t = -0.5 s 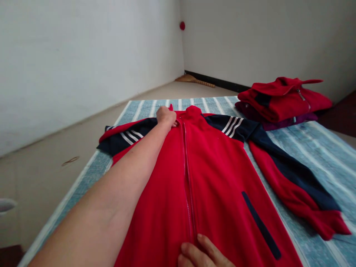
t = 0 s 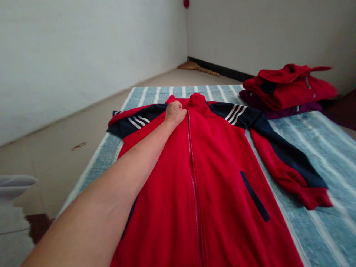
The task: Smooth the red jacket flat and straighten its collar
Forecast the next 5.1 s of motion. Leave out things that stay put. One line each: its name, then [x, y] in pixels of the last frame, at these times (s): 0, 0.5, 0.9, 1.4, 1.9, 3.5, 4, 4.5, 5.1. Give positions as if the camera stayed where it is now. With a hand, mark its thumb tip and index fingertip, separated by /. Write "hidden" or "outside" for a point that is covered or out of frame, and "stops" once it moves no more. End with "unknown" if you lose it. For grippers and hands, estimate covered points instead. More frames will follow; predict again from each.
red zip jacket with navy, white-striped sleeves: [193, 159] [195, 167] [195, 172] [200, 186] [196, 191] [189, 161] [186, 151] stops
left hand: [184, 112]/[184, 110] [188, 180]/[188, 167] [199, 211]/[195, 188] outside/[184, 233] outside [188, 184]/[185, 176] [188, 162]/[185, 161] [185, 151]/[184, 153] [182, 125]/[182, 125]

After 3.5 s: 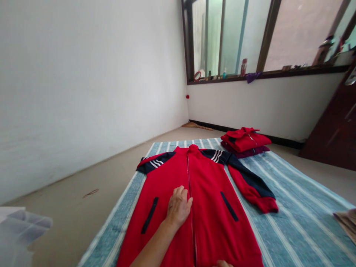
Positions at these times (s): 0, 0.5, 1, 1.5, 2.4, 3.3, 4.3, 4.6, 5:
left hand: [188, 198]/[187, 194] [189, 187]/[187, 188] [188, 180]/[187, 182] [186, 164]/[186, 165] [183, 156]/[184, 157] [181, 154]/[179, 151] [179, 153]/[179, 154] [177, 154]/[176, 151] [178, 157]/[179, 148]

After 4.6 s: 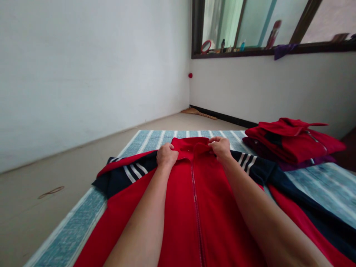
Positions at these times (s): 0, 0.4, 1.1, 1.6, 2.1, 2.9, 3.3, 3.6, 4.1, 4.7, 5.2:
left hand: [175, 153]/[174, 147] [176, 157]/[178, 142] [171, 150]/[172, 140] [170, 152]/[173, 139] [175, 147]/[174, 147] [165, 147]/[164, 143] [165, 150]/[164, 142] [168, 148]/[166, 140] [185, 148]/[190, 139] [182, 150]/[185, 147] [182, 146]/[183, 146]
right hand: [209, 145]/[208, 142] [215, 148]/[212, 141] [215, 148]/[215, 144] [216, 151]/[217, 148] [216, 151]/[217, 147] [216, 151]/[214, 145] [216, 149]/[215, 144] [214, 150]/[214, 143] [215, 151]/[215, 142] [216, 149]/[216, 142] [217, 149]/[213, 142]

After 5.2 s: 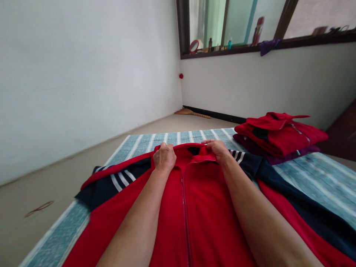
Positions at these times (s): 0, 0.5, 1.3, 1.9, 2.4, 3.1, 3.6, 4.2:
left hand: [171, 150]/[172, 149] [172, 146]/[173, 145] [167, 142]/[166, 139] [201, 165]/[195, 163] [194, 161]/[182, 164] [206, 160]/[197, 158] [195, 157]/[201, 155] [196, 163]/[193, 146]
right hand: [206, 150]/[202, 143] [192, 146]/[190, 145] [195, 144]/[196, 146] [199, 143]/[196, 141] [202, 140]/[198, 137] [202, 135]/[198, 132] [202, 134]/[199, 133] [199, 143]/[196, 141]

